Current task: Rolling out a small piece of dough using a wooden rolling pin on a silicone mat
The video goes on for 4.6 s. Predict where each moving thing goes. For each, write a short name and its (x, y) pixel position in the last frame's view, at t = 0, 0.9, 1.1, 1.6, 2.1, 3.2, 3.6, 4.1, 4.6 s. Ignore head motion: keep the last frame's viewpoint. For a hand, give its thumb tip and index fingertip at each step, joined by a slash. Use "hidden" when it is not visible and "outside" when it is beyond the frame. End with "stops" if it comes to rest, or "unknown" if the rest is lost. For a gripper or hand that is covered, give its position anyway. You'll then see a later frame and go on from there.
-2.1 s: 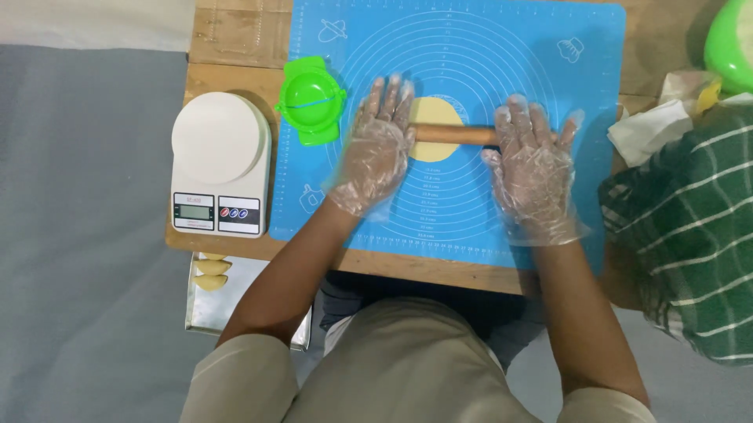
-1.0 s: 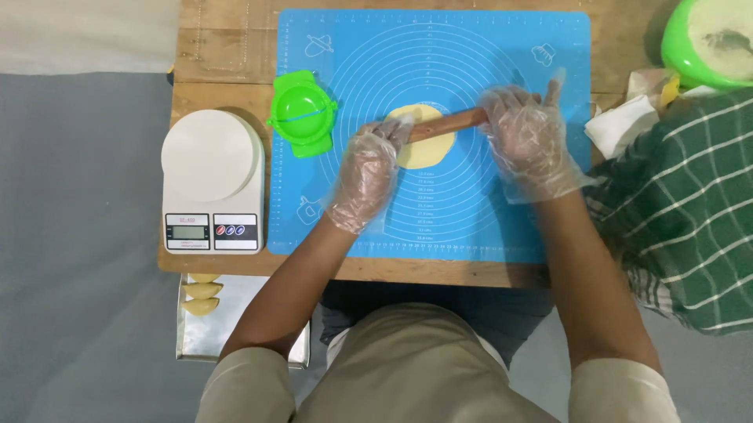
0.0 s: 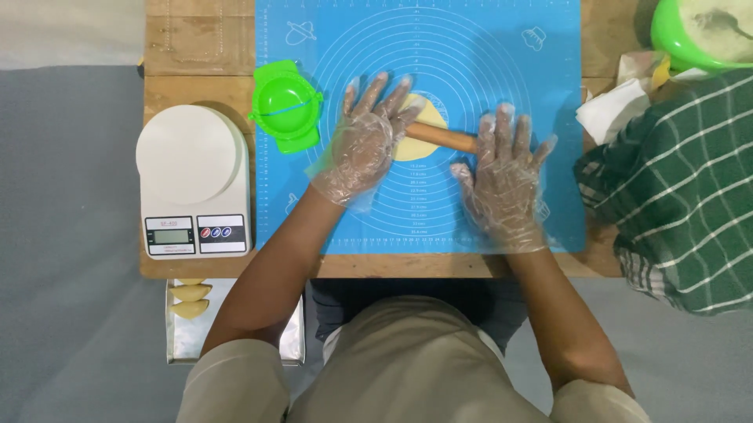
wooden rolling pin: (442, 137) (430, 131) (430, 130) (430, 134) (435, 141) (437, 127) (441, 142) (431, 151) (420, 160)
left hand: (404, 123)/(423, 100) (414, 165)/(414, 152) (433, 187)/(425, 155) (422, 179)/(414, 150) (389, 146)/(399, 118) (403, 135)/(404, 103) (400, 130)/(421, 107) (395, 143)/(394, 115) (356, 163)/(373, 137)
right hand: (453, 165)/(487, 114) (466, 153)/(467, 113) (464, 149)/(471, 117) (464, 151)/(471, 120) (466, 151)/(476, 112) (475, 147)/(482, 105) (460, 183)/(488, 132) (473, 179)/(475, 144) (475, 183)/(469, 147)

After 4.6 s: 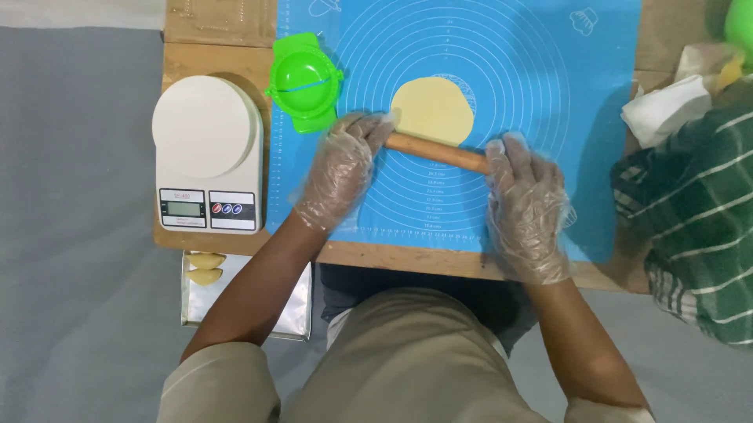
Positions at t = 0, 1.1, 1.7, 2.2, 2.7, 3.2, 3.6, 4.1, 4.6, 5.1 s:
wooden rolling pin: (438, 153) (444, 139) (463, 143) (455, 164) (453, 124) (457, 132) (457, 148) (452, 132) (448, 85) (457, 114)
left hand: (370, 150)/(390, 123) (396, 183)/(408, 143) (417, 200)/(433, 167) (420, 197)/(414, 159) (413, 151)/(405, 121) (432, 127)/(441, 79) (424, 142)/(442, 100) (420, 133)/(418, 90) (419, 59)/(415, 11) (432, 108)/(434, 56)
right hand: (494, 182)/(491, 144) (467, 156)/(477, 96) (484, 168)/(494, 117) (491, 164)/(488, 122) (484, 117)/(486, 82) (489, 138)/(520, 86) (476, 183)/(514, 136) (490, 144)/(509, 97) (478, 36)/outside (493, 102)/(517, 49)

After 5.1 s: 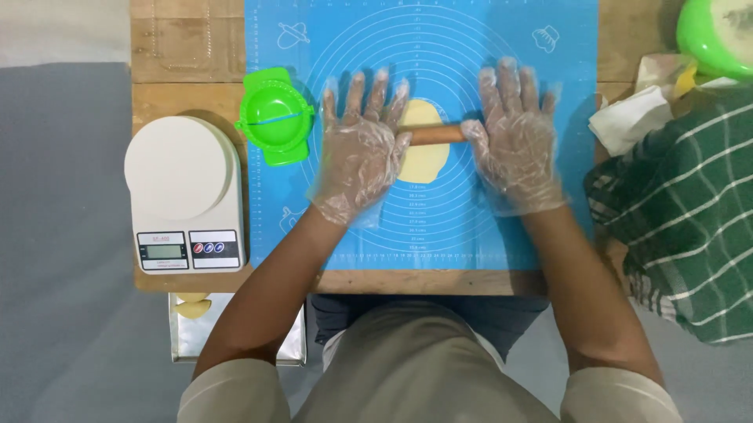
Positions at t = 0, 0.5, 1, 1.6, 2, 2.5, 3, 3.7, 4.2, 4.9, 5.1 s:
wooden rolling pin: (434, 135) (432, 113) (442, 145) (425, 130) (432, 118) (439, 106) (441, 100) (444, 117) (430, 89) (426, 117) (439, 115)
left hand: (409, 132)/(406, 82) (409, 95)/(397, 46) (400, 159)/(397, 116) (390, 89)/(386, 43) (407, 67)/(411, 17) (427, 37)/outside (406, 0)/(416, 0) (416, 109)/(410, 57) (399, 99)/(389, 64) (387, 111)/(383, 108) (386, 104)/(379, 87)
right hand: (468, 122)/(487, 69) (462, 74)/(486, 20) (471, 151)/(486, 96) (462, 119)/(471, 73) (464, 114)/(482, 66) (461, 119)/(484, 68) (473, 106)/(508, 54) (468, 133)/(480, 83) (468, 89)/(479, 39) (463, 91)/(475, 86) (428, 92)/(426, 76)

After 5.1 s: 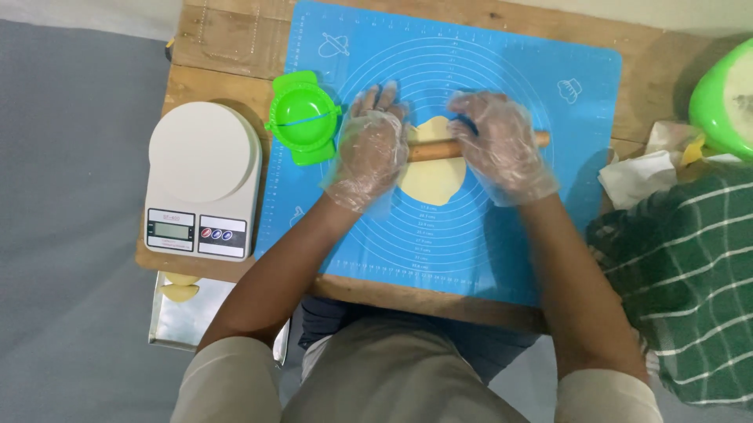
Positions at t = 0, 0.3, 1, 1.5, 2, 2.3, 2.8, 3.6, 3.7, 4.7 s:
wooden rolling pin: (460, 147) (455, 148) (457, 151) (457, 151) (457, 151) (457, 151) (449, 151) (466, 167) (469, 167) (464, 181)
left hand: (410, 128)/(405, 110) (411, 128)/(407, 118) (423, 131)/(420, 121) (418, 133)/(414, 135) (419, 124)/(423, 123) (417, 103)/(415, 101) (391, 121)/(397, 120) (460, 95)/(473, 59) (469, 91)/(481, 54) (466, 109)/(468, 52)
right hand: (452, 123)/(452, 108) (446, 116)/(455, 115) (442, 124)/(441, 119) (445, 119)/(447, 124) (449, 119)/(446, 122) (455, 116)/(448, 114) (489, 162)/(487, 131) (483, 194)/(520, 152) (485, 194)/(522, 154) (488, 215)/(500, 188)

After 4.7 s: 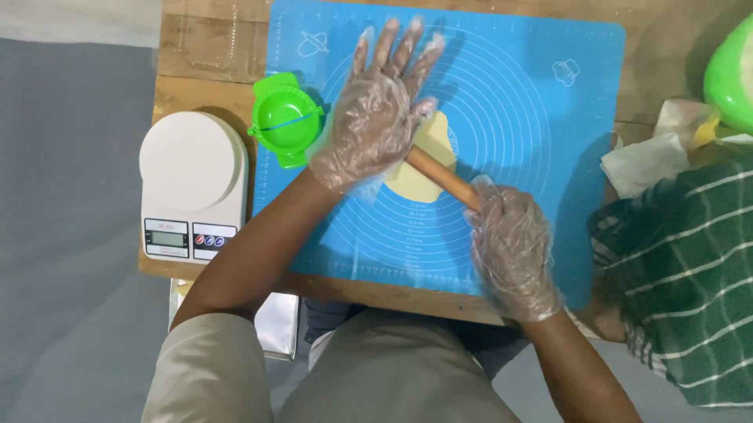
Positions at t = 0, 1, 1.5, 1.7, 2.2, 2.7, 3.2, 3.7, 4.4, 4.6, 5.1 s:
wooden rolling pin: (440, 175) (455, 142) (450, 179) (442, 168) (419, 130) (426, 127) (442, 144) (448, 168) (441, 157) (438, 166) (441, 181)
left hand: (440, 98)/(440, 37) (450, 56)/(433, 9) (420, 172)/(413, 115) (404, 183)/(393, 129) (400, 137)/(382, 87) (412, 135)/(404, 87) (417, 162)/(427, 117) (393, 187)/(401, 152) (431, 100)/(440, 58) (419, 123)/(420, 79) (397, 189)/(396, 145)
right hand: (471, 208)/(481, 180) (494, 129)/(522, 77) (483, 189)/(490, 159) (483, 172)/(485, 144) (435, 81)/(433, 36) (440, 76)/(446, 31) (464, 112)/(478, 64) (486, 173)/(497, 140) (470, 178)/(495, 135) (469, 187)/(484, 140) (474, 179)/(482, 154)

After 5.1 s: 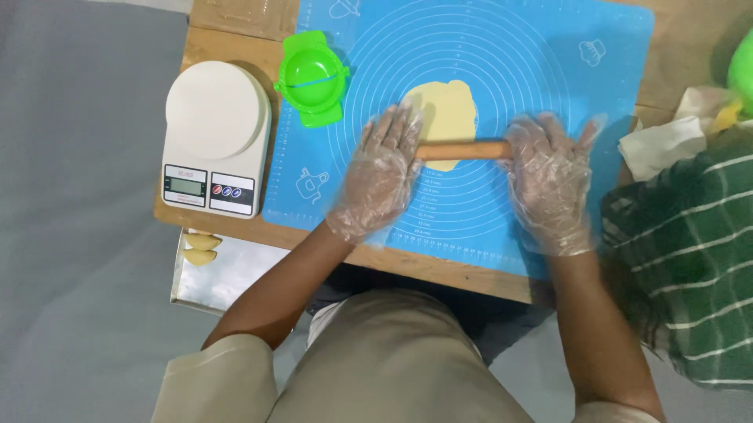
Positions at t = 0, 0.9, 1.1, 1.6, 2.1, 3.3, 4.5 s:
wooden rolling pin: (464, 150) (444, 124) (444, 117) (452, 146) (449, 160) (474, 138) (470, 107)
left hand: (418, 158)/(420, 115) (415, 68)/(406, 16) (419, 62)/(416, 14) (426, 151)/(430, 103) (413, 162)/(417, 128) (463, 77)/(470, 26) (446, 96)/(446, 44)
right hand: (495, 152)/(506, 128) (482, 94)/(503, 49) (481, 84)/(501, 38) (475, 149)/(478, 101) (485, 181)/(496, 152) (501, 115)/(538, 67) (505, 92)/(524, 57)

